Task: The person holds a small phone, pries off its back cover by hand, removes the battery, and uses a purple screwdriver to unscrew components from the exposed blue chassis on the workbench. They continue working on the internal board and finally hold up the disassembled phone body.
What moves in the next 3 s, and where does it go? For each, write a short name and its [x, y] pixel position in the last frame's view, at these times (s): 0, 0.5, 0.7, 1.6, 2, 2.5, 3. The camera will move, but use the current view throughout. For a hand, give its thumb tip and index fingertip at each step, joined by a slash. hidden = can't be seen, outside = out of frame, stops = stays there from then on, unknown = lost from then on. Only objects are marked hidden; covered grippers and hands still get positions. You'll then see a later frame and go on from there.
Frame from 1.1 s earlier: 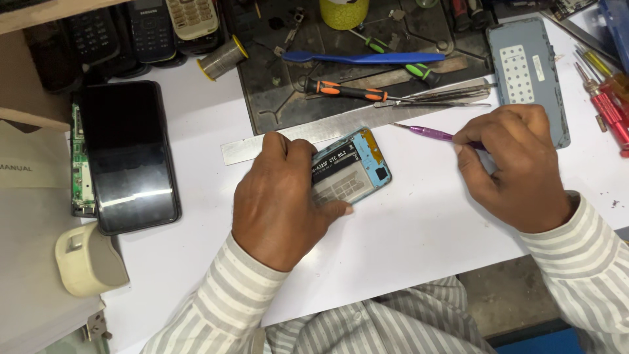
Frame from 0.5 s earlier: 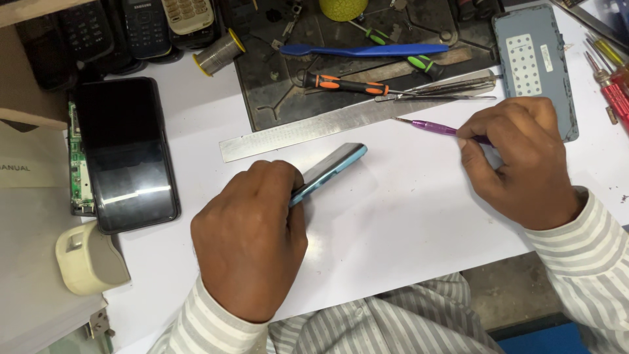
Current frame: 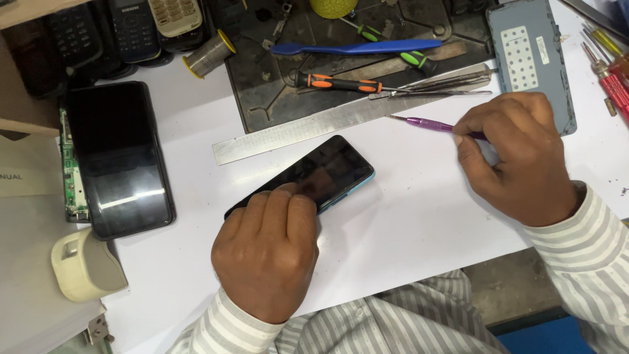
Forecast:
light blue smartphone without back cover: [303, 185] [282, 178] [277, 182] [226, 208] [264, 228] [272, 228] [273, 228]
left hand: [296, 204]/[297, 216] [279, 201]/[278, 207] [275, 205]/[272, 217] [232, 218]/[200, 225] [261, 226]/[241, 221] [271, 230]/[248, 230] [272, 229]/[249, 229]
right hand: [465, 138]/[465, 137] [465, 140]/[467, 137] [463, 139]/[466, 137] [446, 149]/[440, 132] [344, 155]/[337, 143] [345, 126]/[357, 122] [336, 137]/[343, 127]

